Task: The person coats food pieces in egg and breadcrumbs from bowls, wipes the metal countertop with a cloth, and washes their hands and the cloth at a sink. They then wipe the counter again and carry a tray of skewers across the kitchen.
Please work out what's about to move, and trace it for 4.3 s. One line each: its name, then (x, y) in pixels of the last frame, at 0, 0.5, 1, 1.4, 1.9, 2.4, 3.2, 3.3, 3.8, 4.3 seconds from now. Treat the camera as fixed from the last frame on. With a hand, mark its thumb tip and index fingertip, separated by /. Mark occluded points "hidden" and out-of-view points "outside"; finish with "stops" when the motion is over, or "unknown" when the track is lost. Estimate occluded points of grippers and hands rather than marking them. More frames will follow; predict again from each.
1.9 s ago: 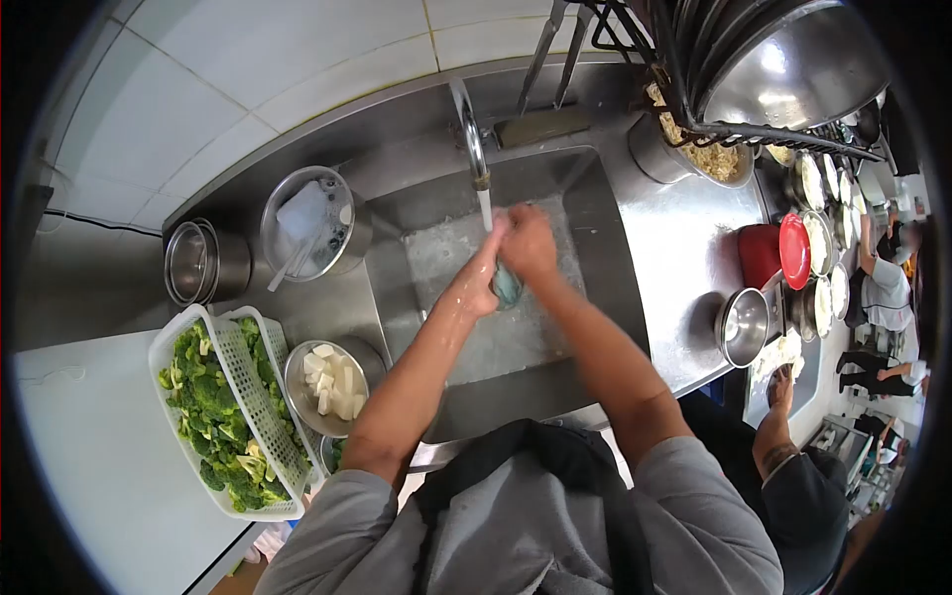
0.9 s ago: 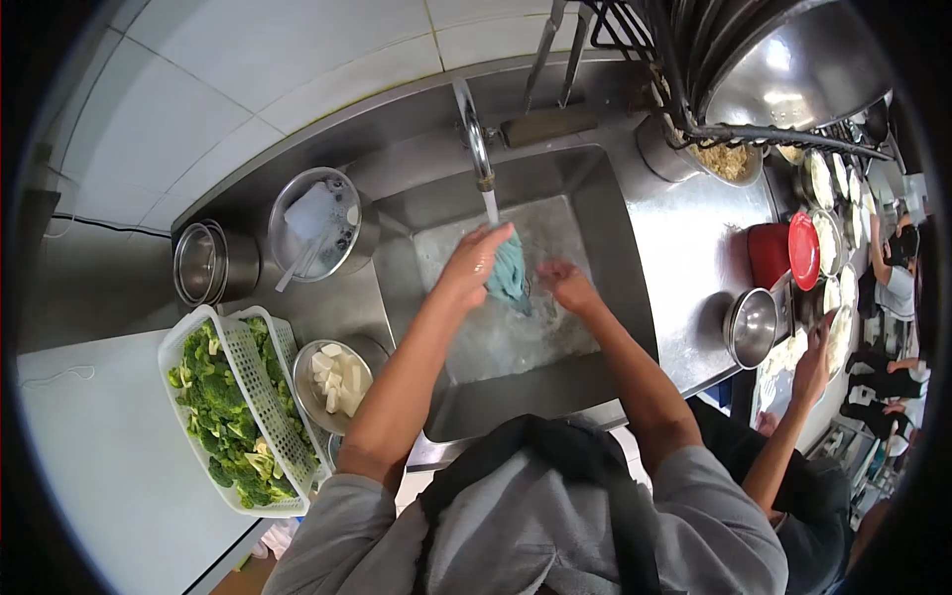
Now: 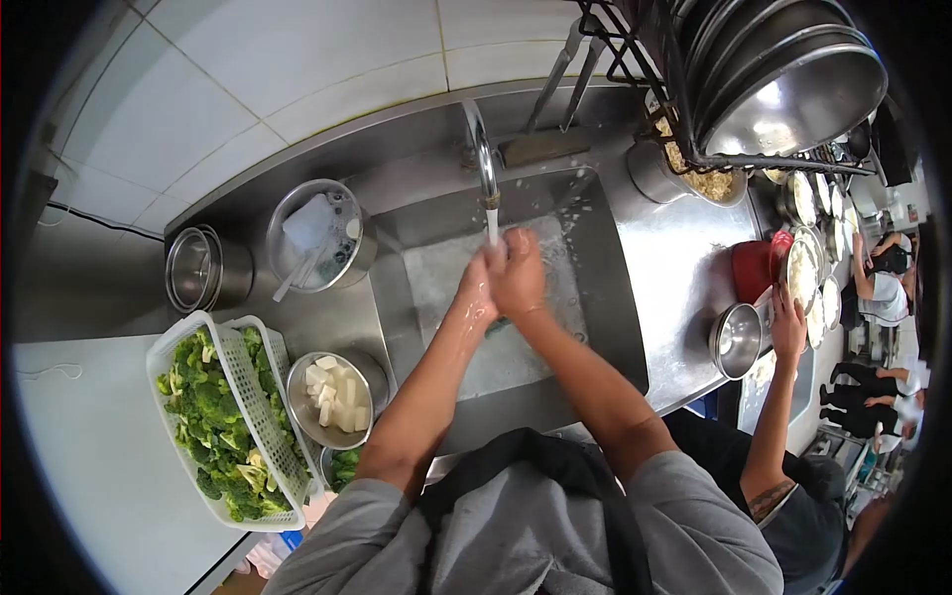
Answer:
teal cleaning cloth: (497, 297) (502, 262) (509, 258) (539, 253) (498, 288) (501, 282) (506, 272) (504, 276) (485, 273) (475, 279)
left hand: (484, 237)/(506, 242) (497, 243)/(509, 251) (511, 272)/(507, 262) (474, 276)/(474, 266) (480, 241)/(508, 246) (480, 239)/(516, 248) (511, 240)/(526, 242) (499, 233)/(511, 236) (476, 226)/(486, 232) (464, 250)/(489, 255)
right hand: (490, 243)/(502, 248) (465, 270)/(475, 274) (505, 248)/(510, 246) (593, 203)/(594, 199) (478, 254)/(495, 259) (493, 247)/(508, 249) (481, 291)/(511, 215) (491, 290)/(510, 219) (494, 318)/(503, 300) (474, 300)/(478, 290)

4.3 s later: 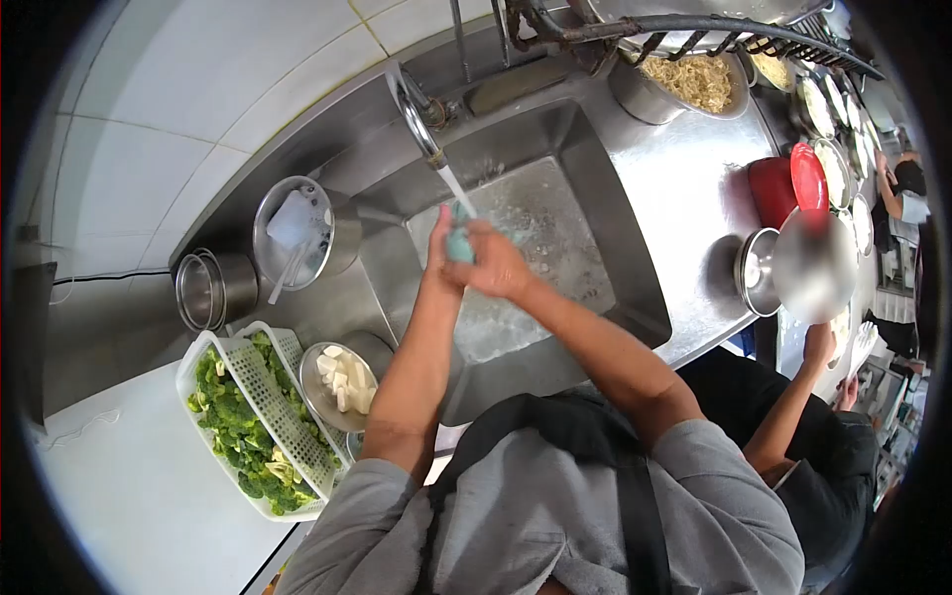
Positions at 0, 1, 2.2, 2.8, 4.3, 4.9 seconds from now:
teal cleaning cloth: (460, 241) (479, 231) (468, 246) (489, 257) (479, 232) (489, 253)
left hand: (445, 212)/(474, 212) (429, 221)/(431, 233) (395, 228)/(388, 223) (441, 247)/(437, 243) (447, 205)/(463, 208) (478, 237)/(482, 234)
right hand: (457, 264)/(463, 252) (553, 222)/(554, 210) (555, 231)/(558, 229) (514, 243)/(515, 227) (414, 263)/(431, 262) (472, 190)/(475, 208)

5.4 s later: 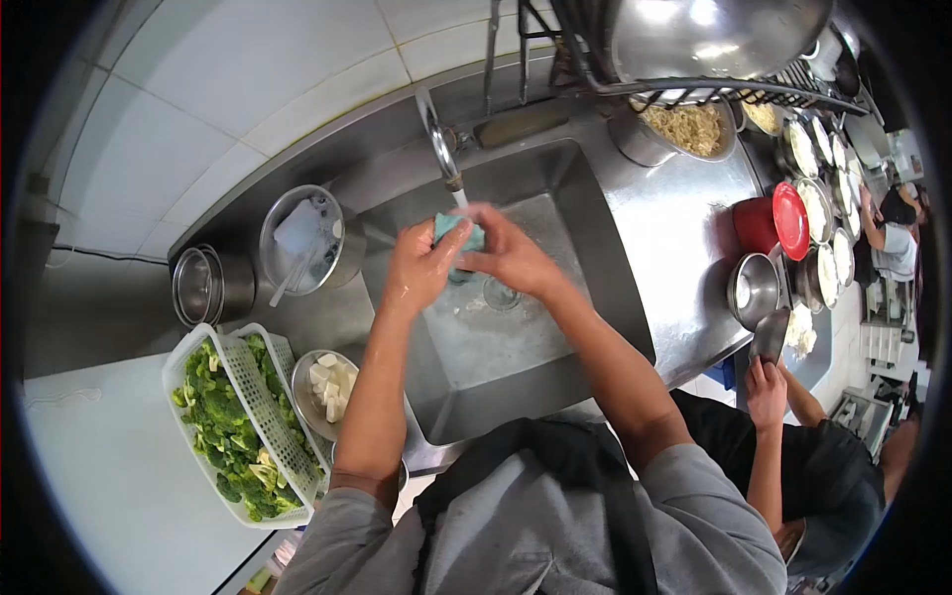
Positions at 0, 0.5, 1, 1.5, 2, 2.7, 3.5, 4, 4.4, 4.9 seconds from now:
teal cleaning cloth: (458, 241) (420, 258) (489, 255) (498, 278) (450, 234) (471, 257) (495, 256) (484, 280) (458, 243) (468, 250)
left hand: (463, 223)/(464, 236) (372, 222)/(379, 236) (439, 232)/(461, 226) (482, 223)/(507, 226) (411, 191)/(429, 185) (447, 242)/(473, 238) (506, 260)/(497, 244) (472, 228)/(482, 235) (442, 238)/(467, 244) (460, 222)/(480, 232)
right hand: (460, 254)/(457, 241) (498, 267)/(498, 261) (424, 289)/(444, 281) (477, 212)/(487, 217) (488, 270)/(496, 250) (428, 284)/(453, 279) (497, 249)/(477, 256) (488, 247)/(483, 252) (465, 219)/(482, 207) (464, 299)/(457, 287)

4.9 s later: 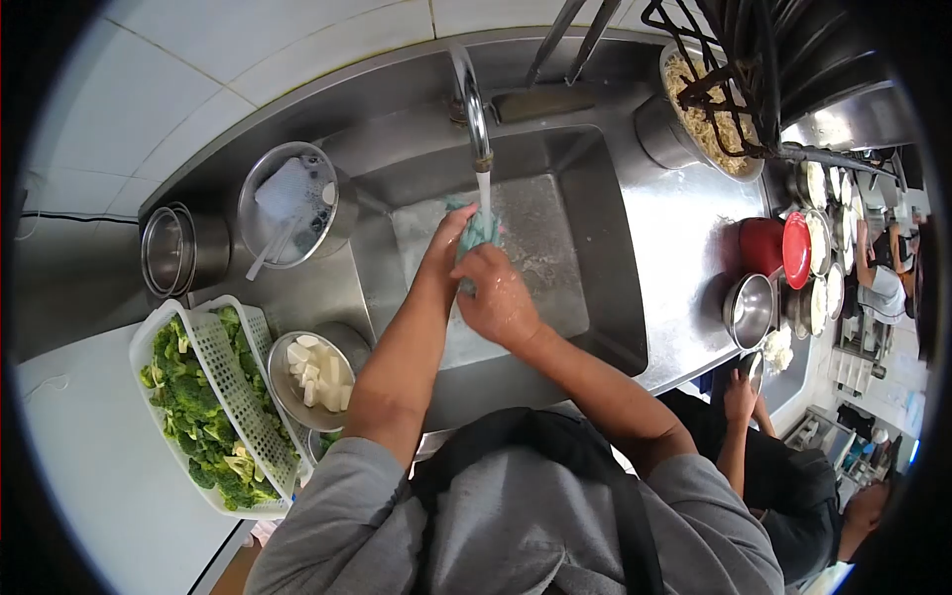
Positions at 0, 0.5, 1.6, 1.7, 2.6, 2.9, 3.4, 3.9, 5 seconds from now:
teal cleaning cloth: (478, 234) (483, 236) (492, 265) (486, 242) (476, 269) (483, 272) (503, 270) (488, 242) (501, 254)
left hand: (469, 200)/(489, 213) (470, 203)/(503, 215) (485, 207)/(495, 213) (471, 199)/(488, 203) (464, 242)/(482, 252) (464, 263)/(475, 255) (500, 286)/(475, 241) (498, 259)/(492, 260) (509, 275)/(496, 274)
right hand: (470, 290)/(464, 276) (476, 242)/(477, 233) (490, 220)/(490, 230) (495, 215)/(498, 223) (491, 311)/(478, 301) (526, 228)/(535, 211) (513, 235)/(519, 233) (512, 232)/(501, 198) (504, 253)/(500, 235)

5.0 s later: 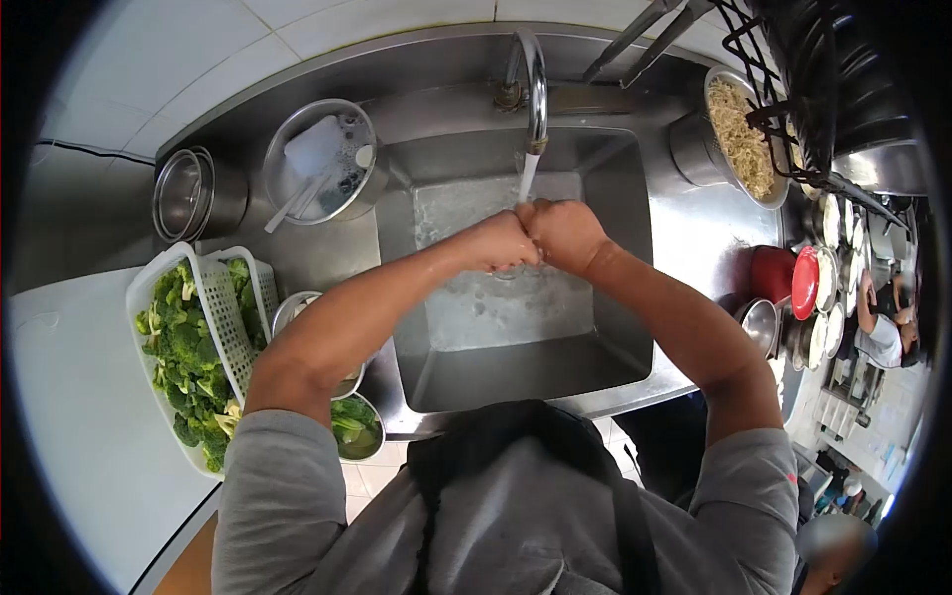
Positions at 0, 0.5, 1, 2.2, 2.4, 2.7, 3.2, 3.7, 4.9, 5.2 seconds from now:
teal cleaning cloth: (531, 241) (518, 279) (504, 345) (583, 491) (586, 536) (594, 575) (635, 582) (699, 578) (787, 513) (807, 503)
left hand: (536, 262)/(523, 259) (509, 284)/(505, 271) (498, 369)/(488, 342) (571, 514)/(582, 484) (575, 553)/(584, 527) (598, 581)/(601, 563) (653, 580)/(639, 575) (711, 576)/(703, 572) (799, 502)/(793, 505) (809, 505)/(809, 503)
right hand: (534, 240)/(532, 221) (517, 301)/(518, 286) (541, 106)/(531, 110) (580, 474)/(570, 457) (593, 528)/(588, 512) (596, 594)/(598, 583) outside (588, 578)/(583, 576) (783, 520)/(786, 510) (802, 507)/(803, 500)

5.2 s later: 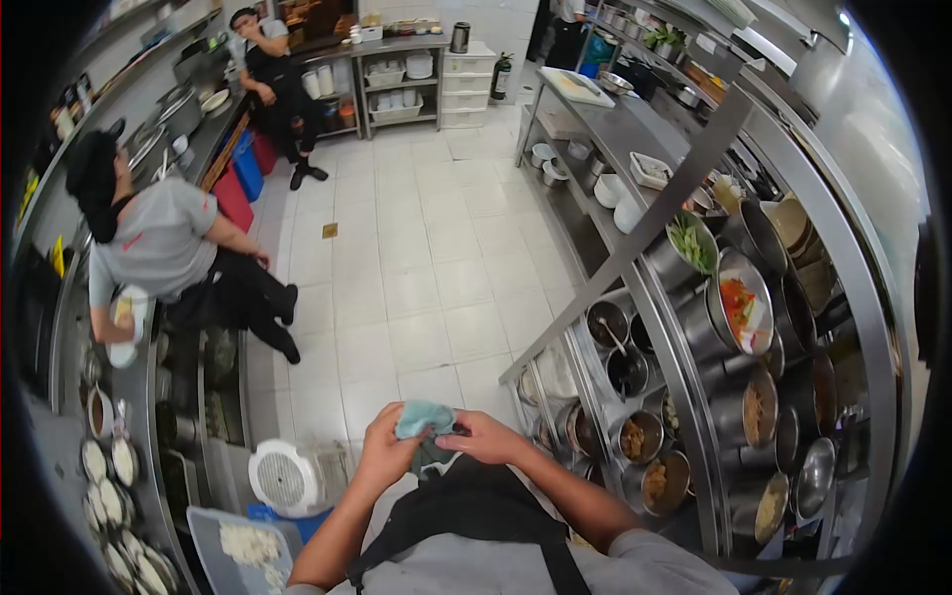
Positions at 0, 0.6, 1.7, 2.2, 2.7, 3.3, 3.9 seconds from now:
teal cleaning cloth: (425, 427) (363, 243) (576, 104) (633, 130) (586, 103) (641, 138) (621, 104)
left hand: (426, 425)/(427, 416) (332, 214)/(340, 217) (422, 191)/(416, 198) (440, 156)/(437, 164) (458, 127)/(457, 132) (472, 120)/(469, 125) (499, 103)/(496, 109)
right hand: (439, 445)/(428, 427) (421, 210)/(420, 205) (587, 103)/(580, 101) (633, 119)/(645, 128) (581, 106)/(586, 105) (640, 134)/(649, 137) (619, 104)/(622, 102)

